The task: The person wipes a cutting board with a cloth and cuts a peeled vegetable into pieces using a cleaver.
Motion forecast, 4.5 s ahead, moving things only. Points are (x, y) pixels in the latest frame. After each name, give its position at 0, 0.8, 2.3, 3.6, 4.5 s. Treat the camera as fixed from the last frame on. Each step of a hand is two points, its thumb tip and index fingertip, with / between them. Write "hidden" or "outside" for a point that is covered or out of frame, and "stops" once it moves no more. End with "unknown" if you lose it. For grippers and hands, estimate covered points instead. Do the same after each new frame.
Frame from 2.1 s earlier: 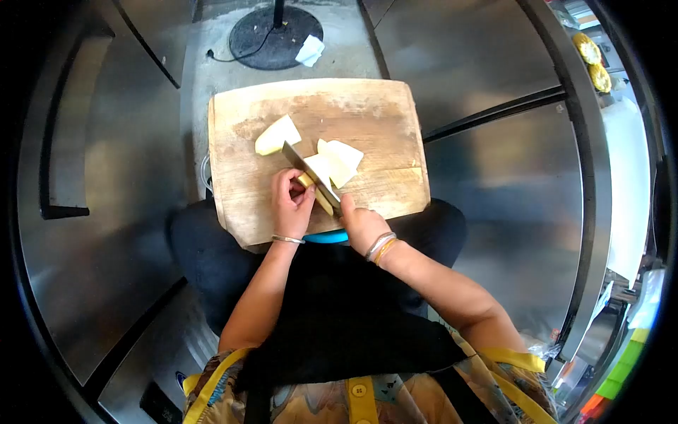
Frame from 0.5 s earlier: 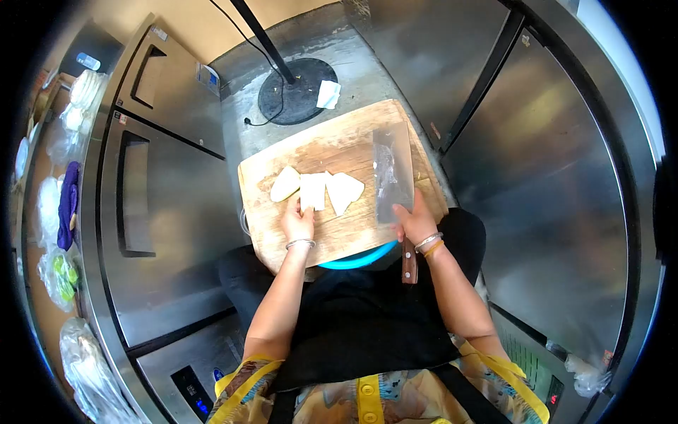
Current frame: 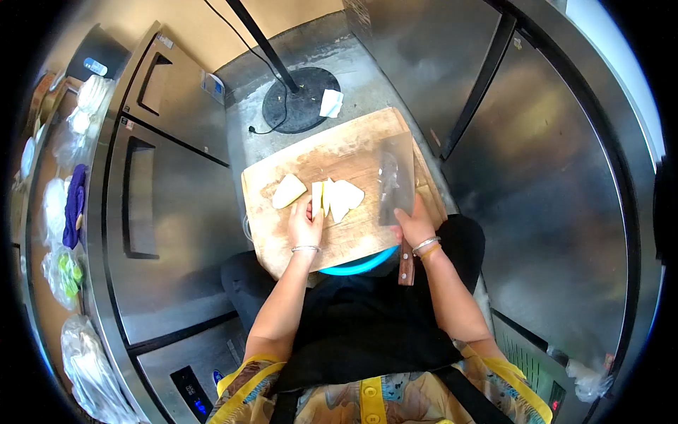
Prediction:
steel cleaver with wooden handle: (396, 189) (395, 188) (295, 238) stops
peeled pale yellow vegetable wedge: (317, 198) hidden (292, 238) stops
left hand: (320, 212)/(312, 195) (300, 192)/(284, 175) (286, 238)/(278, 224) (287, 234)/(273, 220) (275, 213)/(277, 212)
right hand: (396, 209)/(402, 196) (395, 214)/(400, 201) (322, 267)/(323, 260) (325, 268)/(327, 261) (328, 269)/(324, 257)

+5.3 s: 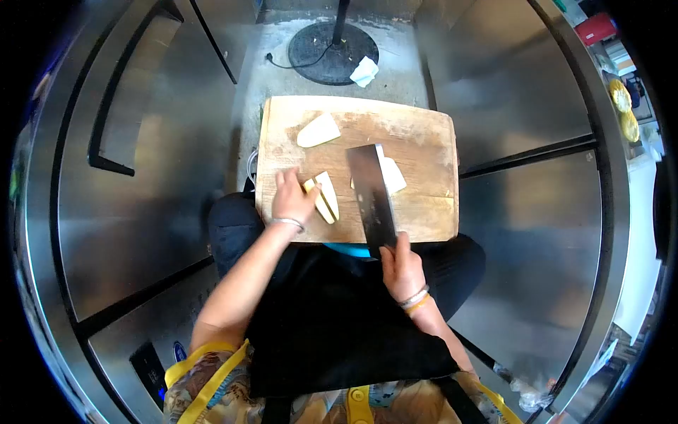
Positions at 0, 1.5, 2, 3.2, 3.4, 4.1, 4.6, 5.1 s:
steel cleaver with wooden handle: (373, 204) (368, 230) (349, 225) (342, 214) (353, 217) (333, 226) (331, 223) (329, 218)
peeled pale yellow vegetable wedge: (320, 201) (322, 200) (324, 209) (327, 206) (319, 208) (307, 210) stops
left hand: (315, 186)/(293, 164) (313, 206)/(314, 198) (324, 220)/(321, 204) (322, 220)/(323, 202) (310, 217)/(316, 198) (295, 215)/(295, 205) stops
right hand: (383, 250)/(393, 239) (380, 271)/(389, 263) (367, 267)/(374, 258) (365, 263)/(368, 254) (372, 262)/(379, 254) (372, 267)/(368, 256) (371, 261)/(368, 253) (370, 254)/(364, 242)

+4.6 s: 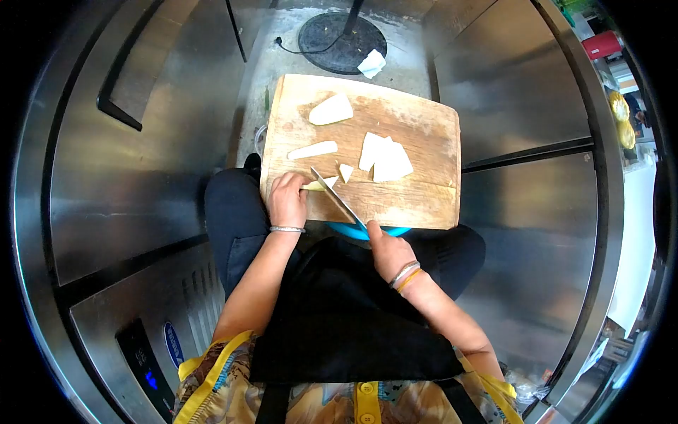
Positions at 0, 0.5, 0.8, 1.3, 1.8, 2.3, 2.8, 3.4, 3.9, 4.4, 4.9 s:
steel cleaver with wooden handle: (340, 200) (338, 195) (348, 216) (363, 212) (364, 208) (343, 214) (342, 211) (382, 213) (361, 198) (370, 197) (335, 194)
peeled pale yellow vegetable wedge: (317, 185) (318, 182) (313, 189) (315, 180) (321, 181) (319, 184) (316, 190) (354, 208) hidden hidden hidden
narrow pale vegetable strip: (312, 149) (312, 149) (312, 149) (312, 149) (312, 149) (312, 149) (312, 149) (312, 149) (312, 149) (305, 162) (312, 178)
left hand: (303, 190)/(305, 183) (302, 186)/(304, 181) (312, 196)/(308, 187) (307, 190)/(306, 186) (317, 196)/(310, 192) (313, 199)/(309, 194) (313, 195)/(310, 193) (354, 215)/(353, 211) outside (296, 173)/(297, 162) (300, 183)/(303, 173)
right hand: (378, 241)/(375, 233) (376, 235)/(372, 222) (374, 259)/(379, 250) (378, 255)/(387, 246) (378, 251)/(386, 243) (370, 253)/(374, 246) (373, 251)/(373, 243) (395, 263)/(402, 253) (376, 242)/(381, 229) (386, 249)/(392, 242) (376, 242)/(372, 235)

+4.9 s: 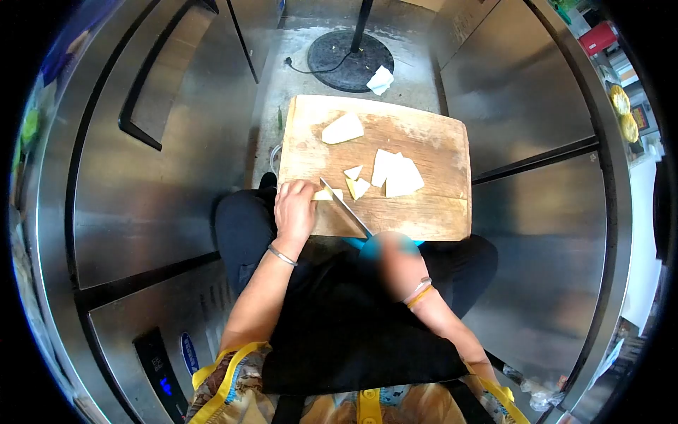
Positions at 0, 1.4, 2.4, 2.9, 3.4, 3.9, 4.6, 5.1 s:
steel cleaver with wooden handle: (349, 210) (348, 205) (342, 207) (342, 208) (379, 187) (372, 216) (342, 211) (344, 211)
left hand: (315, 200)/(317, 191) (320, 209)/(315, 193) (323, 206)/(319, 195) (324, 206)/(321, 195) (317, 203)/(318, 192) (314, 198)/(312, 191) (309, 196)/(307, 190) (309, 195)/(302, 183)
right hand: (389, 255)/(386, 248) (369, 247)/(377, 238) (367, 255)/(367, 244) (360, 254)/(365, 243) (401, 242)/(408, 228) (386, 256)/(395, 245) (383, 251)/(379, 242) (385, 242)/(380, 232)

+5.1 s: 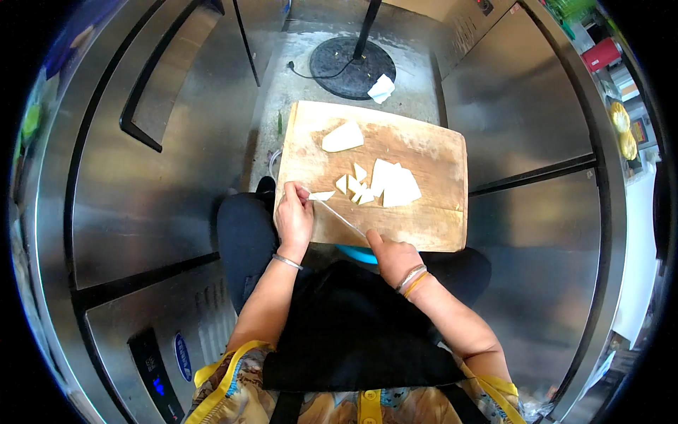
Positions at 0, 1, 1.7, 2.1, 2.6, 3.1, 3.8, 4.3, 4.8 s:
steel cleaver with wooden handle: (341, 219) (334, 207) (423, 221) (384, 232) (442, 237) (459, 220) (455, 217) stops
narrow pale vegetable strip: (319, 196) (315, 193) (323, 195) (341, 180) (415, 248) (528, 364) hidden hidden hidden
left hand: (306, 202)/(300, 189) (310, 199)/(307, 194) (324, 201)/(321, 192) (345, 186)/(345, 172) (412, 249)/(414, 238) (518, 366)/(523, 361) (542, 335)/(541, 343) (514, 306)/(521, 311) (538, 326)/(561, 303)
right hand: (381, 252)/(376, 241) (372, 245)/(368, 233) (424, 261)/(429, 251) (396, 270)/(404, 257) (448, 271)/(445, 255) (458, 243)/(459, 227) (456, 240)/(454, 226) (454, 237)/(453, 223) (451, 238)/(449, 226)

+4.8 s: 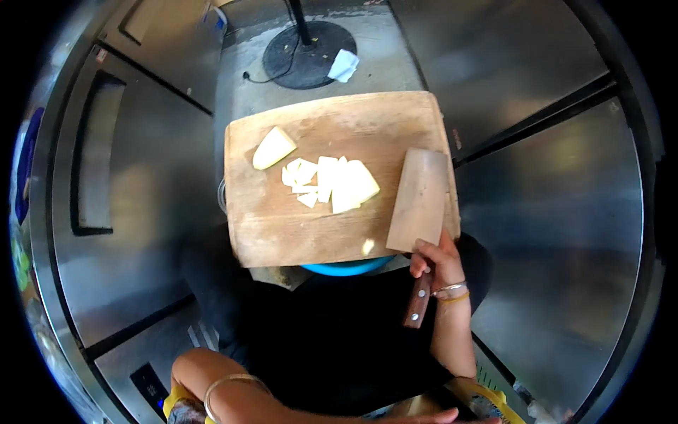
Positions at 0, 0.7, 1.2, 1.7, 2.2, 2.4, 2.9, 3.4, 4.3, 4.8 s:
flat pale vegetable slice: (325, 178) (325, 178) (325, 178) (325, 178) (325, 178) (325, 178) (325, 178) (325, 178) (330, 169) (313, 206)
left hand: outside (303, 185)/(297, 177) (305, 179)/(297, 173) (333, 251)/(333, 243) outside (289, 248)/(297, 233) (294, 189)/(301, 175) (304, 208)/(307, 197) (331, 184)/(321, 163) (298, 201)/(302, 202)

